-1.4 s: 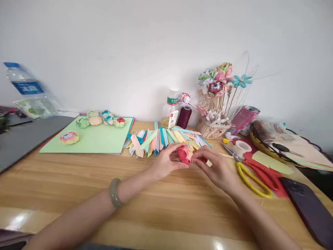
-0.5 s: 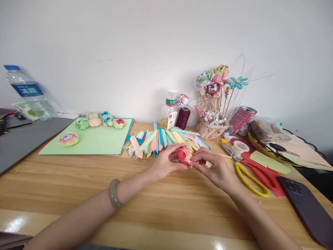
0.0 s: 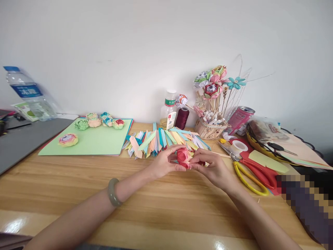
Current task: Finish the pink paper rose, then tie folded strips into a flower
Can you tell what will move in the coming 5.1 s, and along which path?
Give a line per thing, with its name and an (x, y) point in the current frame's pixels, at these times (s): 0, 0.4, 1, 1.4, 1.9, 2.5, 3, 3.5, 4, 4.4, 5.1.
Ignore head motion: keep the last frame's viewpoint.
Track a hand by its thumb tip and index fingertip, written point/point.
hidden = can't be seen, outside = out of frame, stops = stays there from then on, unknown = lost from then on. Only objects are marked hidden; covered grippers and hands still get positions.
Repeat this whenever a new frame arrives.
pink paper rose: (184, 158) (183, 157) (182, 159) (183, 158) (183, 156) (179, 151) (181, 152) (181, 153) (181, 153) (180, 154) (183, 152)
left hand: (188, 170)/(188, 147) (187, 170)/(187, 147) (188, 173)/(188, 150) (188, 172)/(187, 148) (188, 169)/(187, 146) (185, 159)/(180, 143) (183, 160)/(183, 144) (183, 161)/(184, 146) (184, 165)/(183, 144) (188, 168)/(185, 143) (185, 161)/(185, 141)
right hand: (189, 164)/(188, 167) (189, 164)/(187, 166) (188, 165)/(188, 168) (188, 164)/(188, 167) (189, 160)/(190, 163) (192, 164)/(184, 160) (192, 164)/(184, 155) (197, 165)/(182, 158) (190, 165)/(189, 159) (190, 164)/(187, 160) (189, 158)/(192, 161)

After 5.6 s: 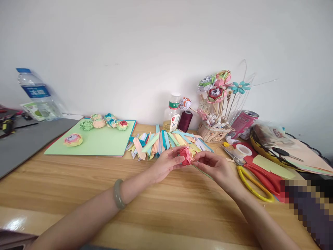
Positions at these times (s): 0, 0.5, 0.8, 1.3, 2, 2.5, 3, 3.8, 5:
right hand: (193, 162)/(193, 160) (191, 163)/(191, 162) (190, 164)/(190, 167) (195, 163)/(193, 165) (193, 161)/(191, 165) (194, 161)/(191, 163) (195, 160)/(193, 167) stops

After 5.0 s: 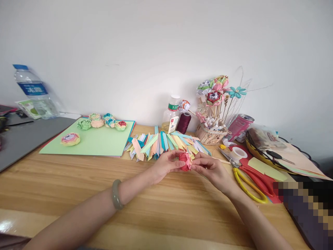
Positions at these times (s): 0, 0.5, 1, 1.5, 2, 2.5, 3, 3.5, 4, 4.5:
left hand: (186, 163)/(186, 154) (186, 168)/(187, 157) (188, 172)/(187, 160) (190, 171)/(188, 158) (190, 171)/(187, 158) (190, 169)/(187, 156) (190, 170)/(188, 156) (187, 163)/(182, 151) (187, 164)/(185, 152) (182, 159)/(183, 150)
right hand: (191, 166)/(188, 169) (191, 170)/(191, 174) (191, 169)/(190, 175) (188, 170)/(193, 174) (188, 169)/(193, 174) (188, 167)/(191, 173) (187, 167)/(192, 172) (193, 161)/(190, 161) (197, 164)/(196, 164) (193, 169)/(187, 163)

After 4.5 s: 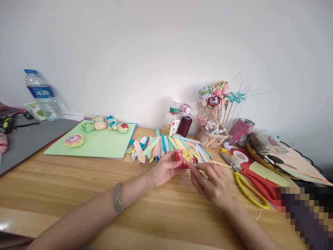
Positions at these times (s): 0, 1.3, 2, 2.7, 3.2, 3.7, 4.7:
pink paper rose: (184, 159) (186, 160) (187, 165) (186, 158) (186, 160) (186, 161) (187, 165)
left hand: (183, 162)/(183, 153) (189, 171)/(187, 149) (178, 152)/(193, 159) (186, 165)/(184, 150) (186, 163)/(185, 151) (187, 164)/(187, 152) (187, 167)/(188, 155)
right hand: (194, 172)/(188, 166) (194, 168)/(195, 166) (196, 168)/(194, 170) (198, 164)/(194, 164) (196, 165)/(194, 165) (193, 164)/(189, 168) (194, 167)/(192, 172)

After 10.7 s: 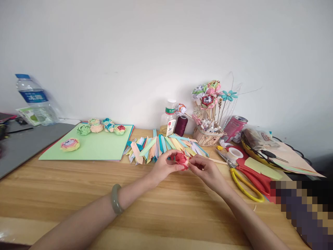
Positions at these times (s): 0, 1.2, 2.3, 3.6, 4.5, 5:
pink paper rose: (182, 161) (184, 164) (186, 167) (183, 164) stops
right hand: (189, 164)/(188, 169) (191, 166)/(189, 172) (193, 170)/(189, 171) (190, 165)/(188, 168) stops

